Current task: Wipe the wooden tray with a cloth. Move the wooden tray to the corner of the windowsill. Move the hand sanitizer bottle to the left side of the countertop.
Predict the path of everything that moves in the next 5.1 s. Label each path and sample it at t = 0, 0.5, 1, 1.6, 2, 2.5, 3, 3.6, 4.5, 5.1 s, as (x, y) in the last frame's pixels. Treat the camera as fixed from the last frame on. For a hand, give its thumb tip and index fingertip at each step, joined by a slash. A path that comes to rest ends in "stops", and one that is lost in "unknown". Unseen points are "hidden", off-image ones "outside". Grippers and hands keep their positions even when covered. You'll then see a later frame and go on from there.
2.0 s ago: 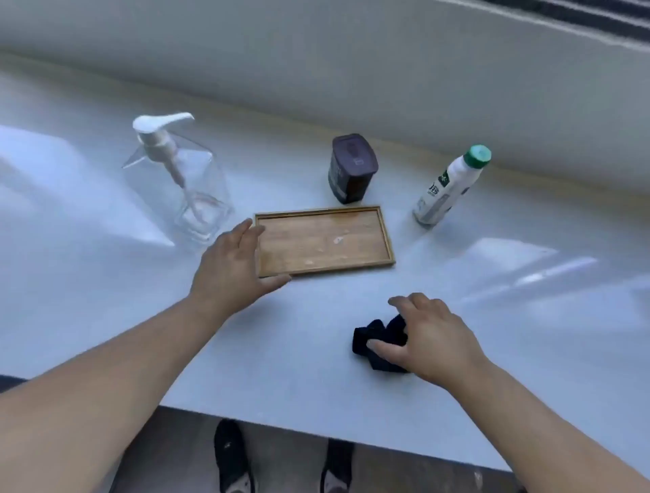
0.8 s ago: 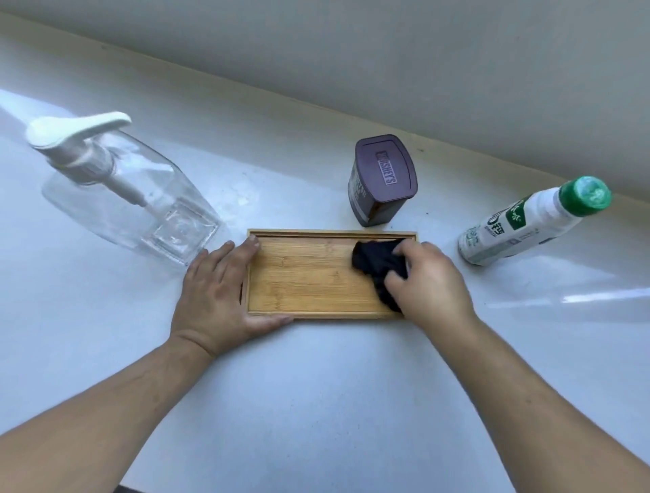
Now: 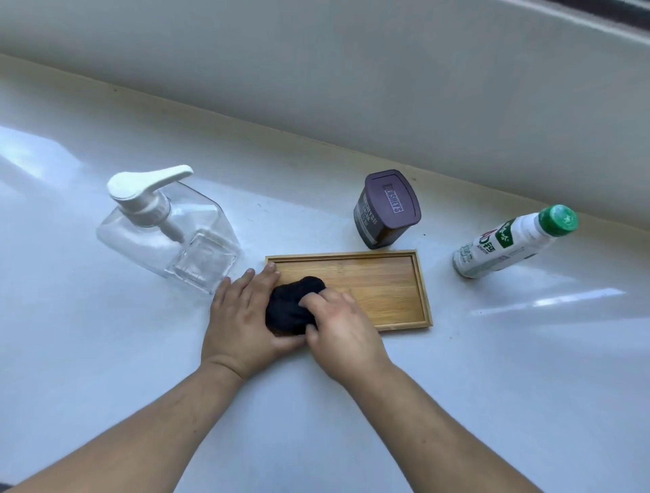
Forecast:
wooden tray: (350, 291) (350, 291) (359, 317) outside (634, 265) (632, 254) stops
black cloth: (292, 304) (325, 411) (334, 390) stops
left hand: (308, 335)/(275, 276) (304, 324)/(278, 280) (309, 319)/(303, 295) outside/(649, 309) (646, 256)/(636, 247) outside (284, 197)/(226, 63) (195, 266)/(105, 180) unknown
right hand: (316, 325)/(304, 306) (341, 459)/(326, 421) (464, 321)/(456, 310) outside outside outside (486, 239)/(484, 174) (240, 253)/(253, 244) unknown

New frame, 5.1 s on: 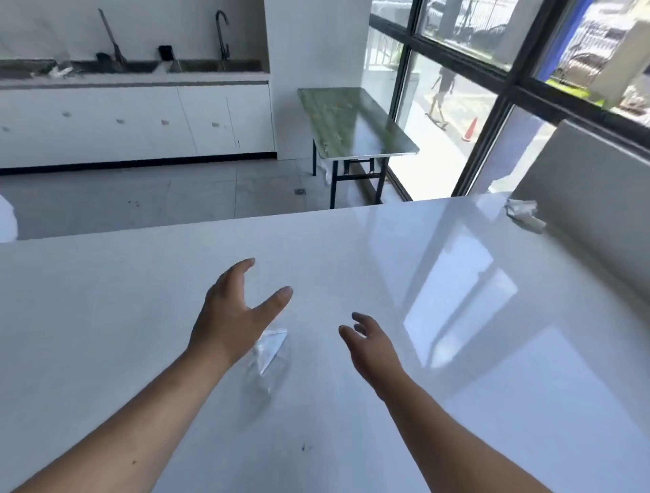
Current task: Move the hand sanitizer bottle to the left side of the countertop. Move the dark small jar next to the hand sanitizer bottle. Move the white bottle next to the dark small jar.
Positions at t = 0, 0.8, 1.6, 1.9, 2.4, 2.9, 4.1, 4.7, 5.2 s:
small dark purple jar: outside outside outside outside (407, 373) (357, 363) hidden hidden (343, 363)
left hand: (289, 293)/(255, 259) outside outside outside (437, 402)/(415, 335) (373, 381)/(360, 330) unknown

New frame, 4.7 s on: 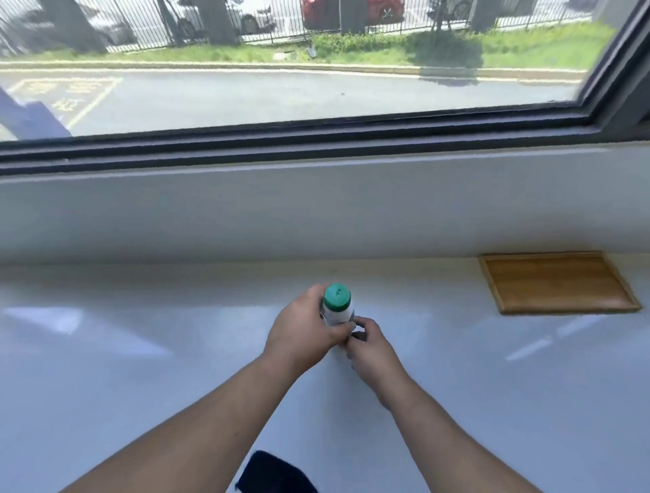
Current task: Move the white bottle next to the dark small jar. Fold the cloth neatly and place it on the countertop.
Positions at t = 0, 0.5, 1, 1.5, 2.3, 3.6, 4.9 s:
black cloth: (274, 477) hidden hidden hidden outside (299, 387) (408, 303)
white bottle with green cap: (338, 310) outside outside outside hidden hidden hidden
left hand: (351, 324)/(336, 303) outside outside outside outside (174, 366)/(191, 334) (332, 305)/(332, 332)
right hand: (339, 335)/(346, 323) outside outside outside outside (311, 352)/(316, 357) (414, 300)/(404, 295)

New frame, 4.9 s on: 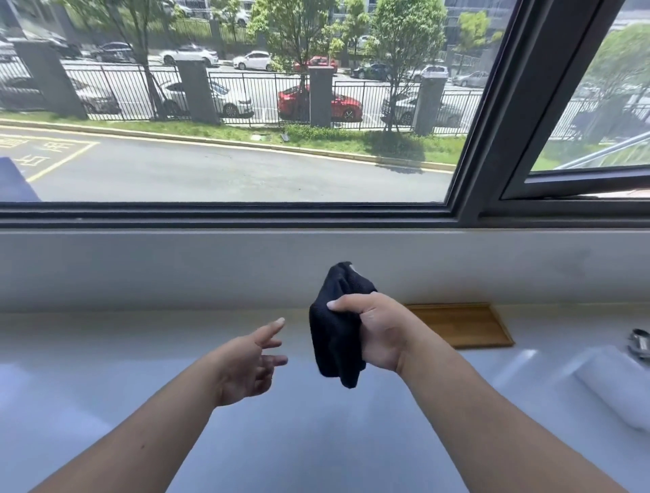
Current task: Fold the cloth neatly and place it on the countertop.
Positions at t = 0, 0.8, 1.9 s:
black cloth: (337, 325) (315, 345) (296, 370)
left hand: (286, 323)/(285, 348) (244, 321)/(240, 306) (263, 328)/(270, 318)
right hand: (332, 311)/(327, 309) (359, 327)/(361, 313) (306, 355)/(291, 333)

